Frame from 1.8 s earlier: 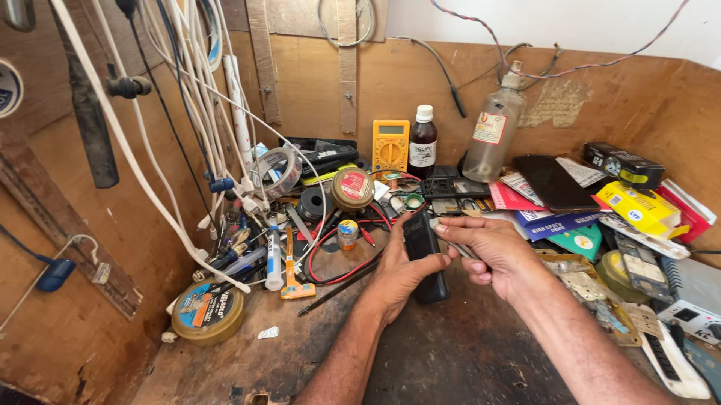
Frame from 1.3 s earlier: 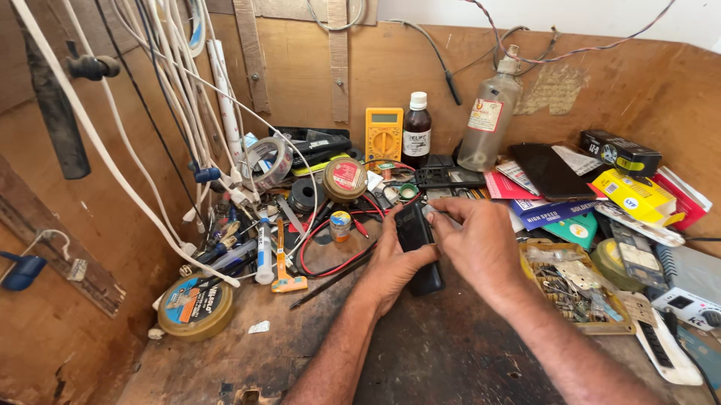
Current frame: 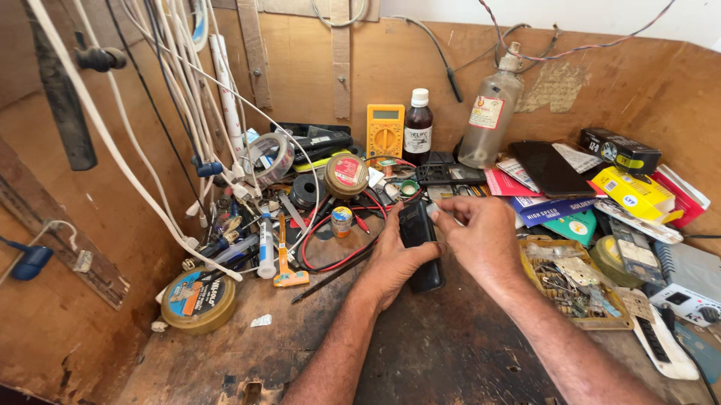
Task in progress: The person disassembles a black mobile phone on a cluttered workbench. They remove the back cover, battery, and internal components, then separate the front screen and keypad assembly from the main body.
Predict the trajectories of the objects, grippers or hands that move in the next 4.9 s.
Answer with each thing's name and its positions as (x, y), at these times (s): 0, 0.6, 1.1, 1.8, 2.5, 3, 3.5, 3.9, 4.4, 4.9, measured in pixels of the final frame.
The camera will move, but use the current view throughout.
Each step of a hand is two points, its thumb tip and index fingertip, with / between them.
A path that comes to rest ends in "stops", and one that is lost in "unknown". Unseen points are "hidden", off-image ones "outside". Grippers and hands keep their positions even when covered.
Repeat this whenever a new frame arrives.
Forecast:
thin metal pry tool: (443, 215) (456, 240) (440, 224) (453, 207) (447, 208) (446, 206) (450, 229) (454, 235) (441, 213) (438, 214)
right hand: (437, 217)/(440, 208) (445, 231)/(442, 227) (441, 224)/(441, 213) (443, 209)/(443, 197) (437, 204)/(441, 191) (436, 204)/(440, 190) (438, 218)/(436, 211) (440, 218)/(434, 212) (431, 212)/(432, 200) (433, 215)/(434, 204)

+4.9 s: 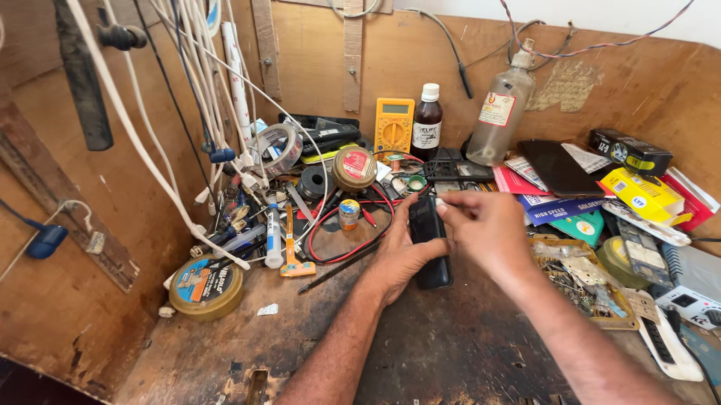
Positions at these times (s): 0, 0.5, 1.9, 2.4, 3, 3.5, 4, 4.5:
black keypad mobile phone: (429, 241) (440, 248) (420, 227) (443, 224) (443, 213) (439, 210) (443, 213) (446, 216)
black phone back cover: (428, 237) (439, 245) (420, 227) (443, 224) (443, 213) (439, 210) (443, 213) (446, 216)
thin metal pry tool: (448, 207) (488, 239) (478, 260) (501, 233) (498, 221) (491, 205) (485, 206) (486, 216)
left hand: (450, 248)/(419, 194) (462, 257)/(441, 201) (430, 216)/(394, 195) (443, 221)/(402, 187) (465, 239)/(446, 183) (461, 239)/(443, 177) (460, 239)/(445, 179) (456, 240)/(448, 187)
right hand: (444, 208)/(445, 198) (470, 224)/(465, 217) (467, 249)/(464, 237) (470, 240)/(483, 248) (497, 195)/(477, 213) (475, 204)/(477, 192) (470, 202)/(474, 190) (477, 213)/(475, 204)

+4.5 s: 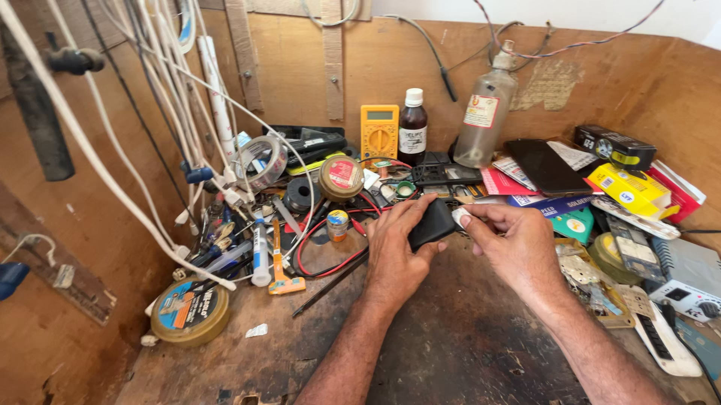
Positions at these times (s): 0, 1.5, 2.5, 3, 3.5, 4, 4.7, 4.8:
black keypad mobile phone: (433, 224) (411, 244) stops
black phone back cover: (433, 224) (410, 244) stops
thin metal pry tool: (473, 222) (453, 243) (433, 237) (437, 243) (445, 230) (433, 225) (426, 227) (422, 221)
left hand: (444, 248)/(433, 194) (391, 209)/(390, 201) (388, 210)/(386, 201) (386, 210)/(384, 202) stops
right hand: (464, 219)/(461, 210) (440, 241)/(439, 223) (424, 237)/(421, 230) (424, 242)/(423, 228) (434, 233)/(431, 222) (420, 225)/(420, 212) (414, 225)/(416, 210) (411, 220)/(412, 210)

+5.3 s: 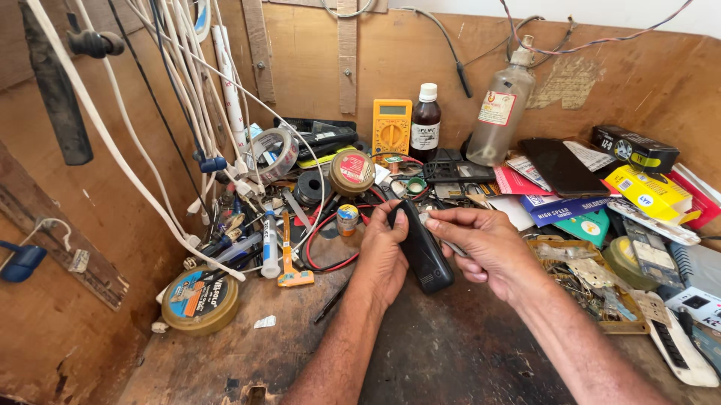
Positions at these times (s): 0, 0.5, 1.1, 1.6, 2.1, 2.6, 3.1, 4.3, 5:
black keypad mobile phone: (421, 246) (423, 248) (426, 251) (424, 251) (425, 252) (427, 249) (438, 252) (491, 242) (480, 247)
black phone back cover: (420, 246) (422, 248) (423, 253) (420, 254) (422, 255) (423, 254) (408, 240) (443, 187) (444, 195)
thin metal pry tool: (448, 241) (440, 222) (449, 243) (464, 271) (475, 282) (491, 277) (476, 264) (547, 262) (538, 263)
left hand: (404, 211)/(401, 202) (404, 209)/(408, 202) (418, 207)/(413, 206) (420, 208)/(415, 210) (423, 209)/(416, 210) (422, 211)/(409, 203) (402, 204)/(420, 202) (427, 196)/(408, 195) (436, 190)/(423, 165)
right hand: (434, 225)/(428, 219) (430, 226)/(427, 213) (438, 249)/(435, 236) (450, 276)/(446, 262) (454, 281)/(453, 260) (476, 280)/(482, 257) (467, 273)/(463, 273) (525, 267)/(516, 257) (517, 271)/(507, 257)

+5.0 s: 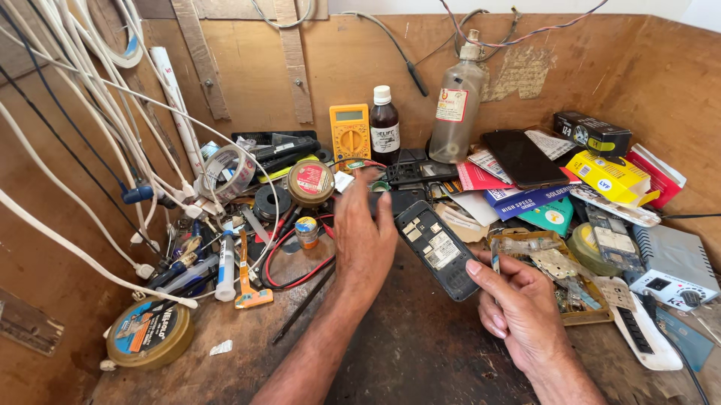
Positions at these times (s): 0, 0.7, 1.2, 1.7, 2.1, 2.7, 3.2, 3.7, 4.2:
black keypad mobile phone: (439, 250) (443, 236) (440, 237) (437, 240) (435, 244) (438, 241) (418, 236) stops
thin metal pry tool: (496, 261) (490, 238) (485, 235) (484, 238) (476, 228) (479, 231) (463, 238) (462, 245) (455, 252)
left hand: (387, 198)/(371, 174) (414, 251)/(414, 227) (412, 252)/(414, 230) (415, 259)/(414, 240) (419, 270)/(425, 235) (419, 273)/(424, 238) (406, 247)/(416, 235) (406, 250)/(414, 233) (404, 233)/(398, 208)
right hand: (475, 272)/(468, 257) (471, 242)/(469, 246) (466, 240)/(465, 244) (464, 240)/(462, 245) (457, 230)/(458, 241) (461, 233)/(458, 242) (450, 237)/(444, 254) (439, 252)/(436, 245) (424, 254)/(425, 243)

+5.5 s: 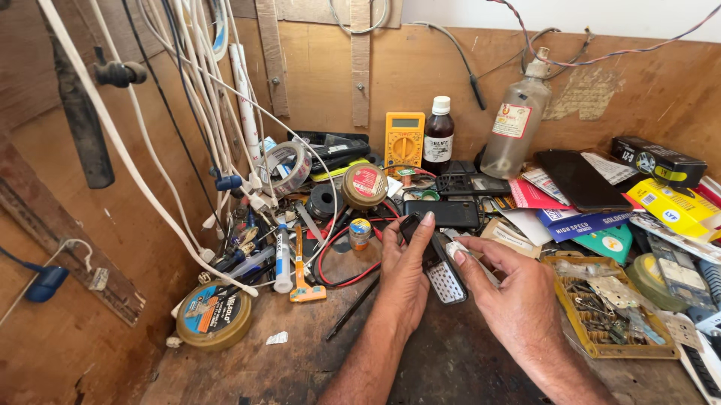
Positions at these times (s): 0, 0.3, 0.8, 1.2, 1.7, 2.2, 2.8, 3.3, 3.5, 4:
thin metal pry tool: (475, 264) (473, 265) (454, 257) (464, 253) (467, 254) (463, 242) (456, 240) (456, 248) (460, 251) (446, 232)
left hand: (425, 220)/(414, 215) (423, 220)/(411, 216) (423, 220)/(410, 217) (423, 221)/(413, 215) (426, 221)/(416, 214) (411, 221)/(417, 216) stops
right hand: (456, 256)/(463, 241) (456, 259)/(459, 243) (448, 259)/(453, 247) (452, 254)/(452, 245) (451, 249)/(452, 244) (451, 240)/(455, 226) (445, 238)/(448, 227) (440, 235)/(440, 232) (447, 238)/(447, 236) (440, 231)/(440, 229)

